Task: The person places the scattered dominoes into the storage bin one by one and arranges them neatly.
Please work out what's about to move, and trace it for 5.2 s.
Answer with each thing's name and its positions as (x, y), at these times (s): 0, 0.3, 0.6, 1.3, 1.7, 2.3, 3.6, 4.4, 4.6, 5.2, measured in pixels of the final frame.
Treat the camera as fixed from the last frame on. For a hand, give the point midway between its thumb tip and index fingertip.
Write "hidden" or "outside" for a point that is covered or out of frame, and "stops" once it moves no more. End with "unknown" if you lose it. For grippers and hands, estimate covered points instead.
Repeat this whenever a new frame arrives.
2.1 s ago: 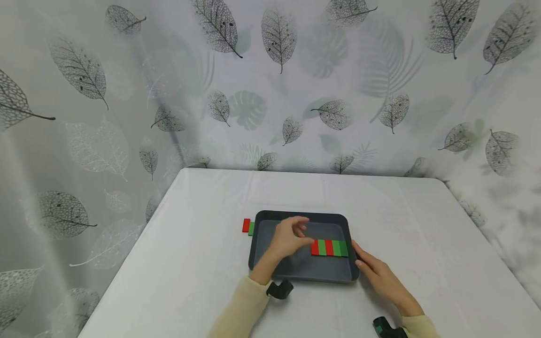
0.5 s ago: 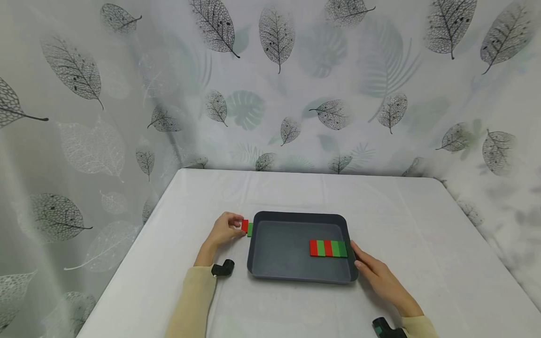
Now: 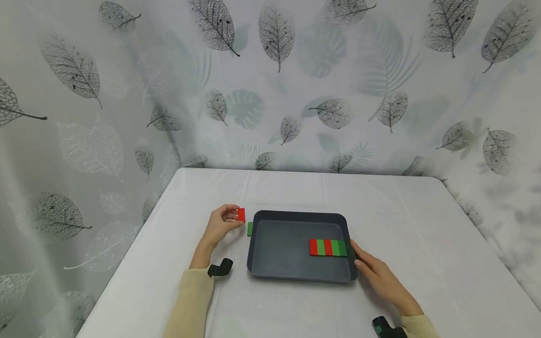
red domino: (241, 215) (264, 215) (285, 224) (304, 240) (305, 243) stops
left hand: (244, 216) (265, 216) (287, 225) (307, 242) (308, 245) (308, 246) (247, 217) (251, 229) (251, 229) (248, 225)

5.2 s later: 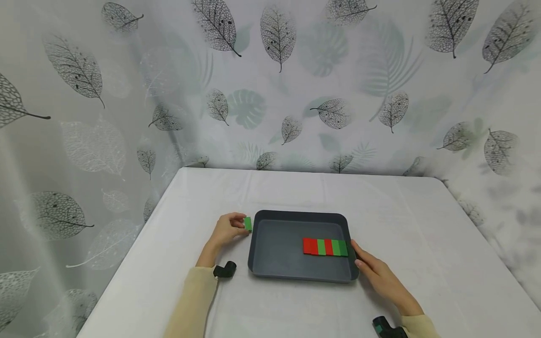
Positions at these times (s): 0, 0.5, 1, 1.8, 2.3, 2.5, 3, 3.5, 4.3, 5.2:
green domino: (248, 223) (250, 219) (245, 227) (245, 227) (245, 227) (245, 227) (244, 227) (244, 227) (262, 211) (296, 233)
left hand: (249, 224) (246, 218) (242, 219) (245, 222) (251, 227) (250, 228) (248, 228) (245, 227) (265, 212) (298, 233)

